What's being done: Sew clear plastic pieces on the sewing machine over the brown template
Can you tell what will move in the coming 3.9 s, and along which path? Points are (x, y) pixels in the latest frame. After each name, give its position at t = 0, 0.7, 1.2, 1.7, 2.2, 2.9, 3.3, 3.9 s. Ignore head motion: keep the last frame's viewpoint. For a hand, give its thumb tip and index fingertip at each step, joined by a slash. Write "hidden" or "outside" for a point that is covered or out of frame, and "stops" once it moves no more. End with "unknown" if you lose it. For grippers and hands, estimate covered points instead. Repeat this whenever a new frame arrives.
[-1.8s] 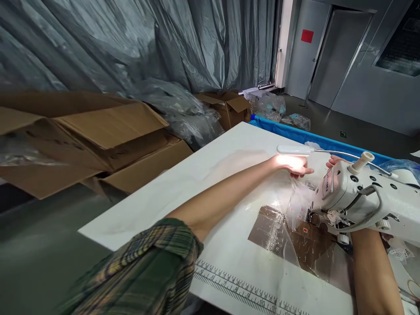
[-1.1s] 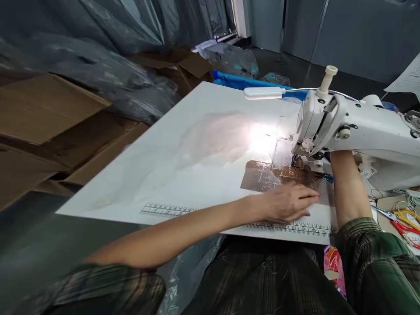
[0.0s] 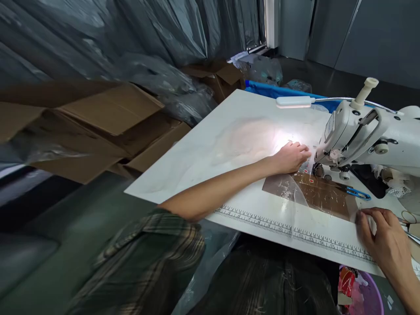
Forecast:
left hand: (303, 159)/(306, 160) (290, 176)/(294, 168) (296, 205)/(296, 204) (297, 193)/(296, 192) (299, 201)/(298, 199) (302, 197)/(302, 199) (299, 198)/(299, 201) (298, 194)/(298, 197)
right hand: (358, 212)/(357, 209) (299, 206)/(289, 197) (321, 186)/(311, 185) (312, 206)/(301, 206) (315, 189)/(305, 182) stops

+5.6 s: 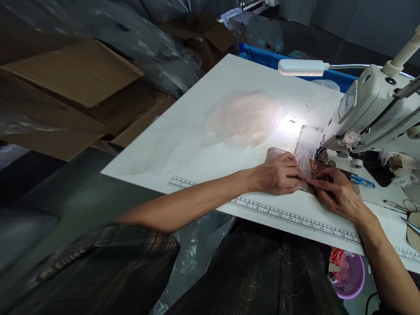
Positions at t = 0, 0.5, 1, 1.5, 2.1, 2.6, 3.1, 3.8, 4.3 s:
translucent plastic piece: (301, 166) (303, 167) (302, 168) (304, 168) (307, 165) (306, 163) (307, 161) (308, 156) (308, 150)
left hand: (300, 186)/(300, 189) (307, 179)/(303, 170) (304, 175)/(301, 168) (309, 166)/(312, 160) (309, 164)/(316, 156) (310, 167)/(315, 157) (307, 174)/(307, 170) (301, 179)/(304, 177) (300, 177)/(304, 174)
right hand: (318, 186)/(305, 182) (316, 187)/(303, 181) (315, 188)/(302, 181) (318, 181)/(307, 173) (318, 179)/(309, 168) (319, 177)/(308, 169) (319, 176)/(308, 169) (320, 177)/(309, 168) (317, 175)/(310, 164)

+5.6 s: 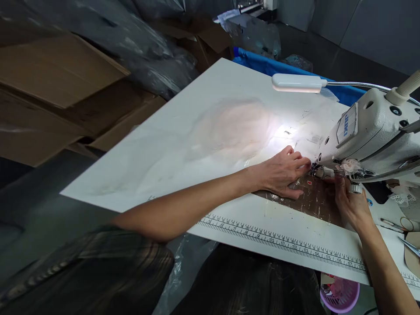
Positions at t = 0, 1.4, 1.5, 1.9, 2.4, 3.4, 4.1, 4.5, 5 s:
translucent plastic piece: (303, 157) (293, 198) (289, 197) (289, 189) (295, 192) (289, 191) stops
left hand: (302, 192)/(306, 170) (303, 207)/(305, 206) (296, 201)/(294, 199) (297, 176)/(297, 174) (302, 187)/(301, 187) (304, 189)/(305, 178) stops
right hand: (334, 175)/(326, 185) (271, 263)/(262, 249) (275, 262)/(262, 248) (324, 222)/(314, 213) (309, 194)/(302, 181) (306, 188)/(305, 189) (303, 190)/(302, 187) (305, 190)/(306, 194) (306, 189)/(304, 187)

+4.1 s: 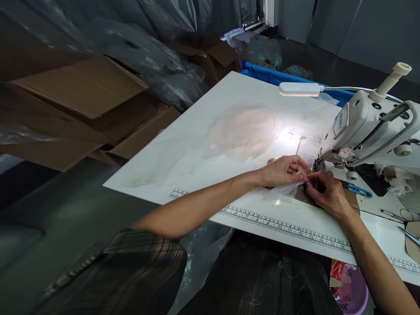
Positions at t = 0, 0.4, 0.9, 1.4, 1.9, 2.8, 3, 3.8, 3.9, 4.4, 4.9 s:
left hand: (305, 180)/(307, 171) (305, 179)/(306, 170) (306, 180)/(307, 169) (305, 181)/(307, 168) (307, 181)/(309, 171) (308, 180)/(309, 169) (308, 181)/(309, 169) (308, 184)/(310, 172) (308, 184)/(310, 172) (308, 182)/(309, 180) (303, 181)/(305, 180)
right hand: (306, 183)/(305, 180) (307, 182)/(309, 186) (309, 181)/(307, 180) (307, 183)/(306, 184) (309, 182)/(309, 184) (309, 184)/(311, 186) (310, 183)/(309, 182) (308, 184)/(309, 187) (308, 183)/(310, 186) (312, 182)/(315, 184) (306, 187)/(308, 180)

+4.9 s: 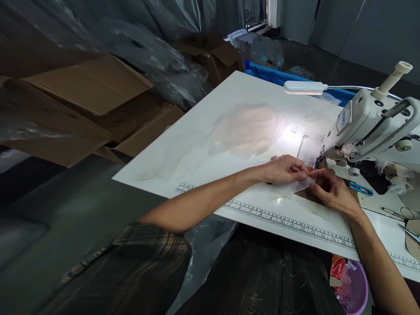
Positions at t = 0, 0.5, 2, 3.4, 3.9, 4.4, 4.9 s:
translucent plastic piece: (297, 185) (300, 186) (297, 184) (301, 177) (306, 188) (299, 177) (304, 176)
left hand: (305, 178)/(307, 178) (308, 184)/(308, 181) (305, 189)/(302, 192) (298, 172)/(294, 175) (309, 227)/(295, 210) (308, 194)/(300, 173) (303, 173)/(297, 173)
right hand: (308, 183)/(310, 177) (314, 173)/(313, 181) (331, 186)/(335, 191) (305, 193)/(299, 202) (328, 184)/(318, 192) (387, 180)/(377, 181) (304, 191)/(306, 182)

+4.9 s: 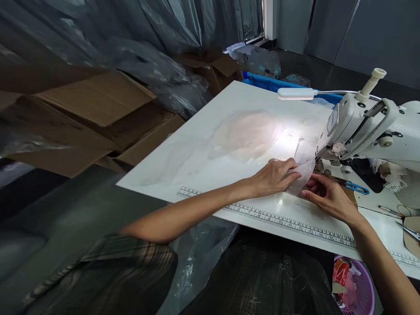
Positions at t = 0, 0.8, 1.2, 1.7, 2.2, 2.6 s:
translucent plastic piece: (300, 177) (293, 175) (292, 173) (288, 174) (289, 179) (295, 181)
left hand: (299, 174)/(293, 174) (305, 186)/(298, 187) (304, 184)/(299, 185) (306, 199)/(297, 195) (296, 219)/(286, 213) (306, 188)/(306, 192)
right hand: (300, 191)/(303, 183) (320, 188)/(318, 197) (311, 272)/(305, 276) (316, 188)/(306, 180) (314, 182)/(302, 176) (314, 188)/(311, 185)

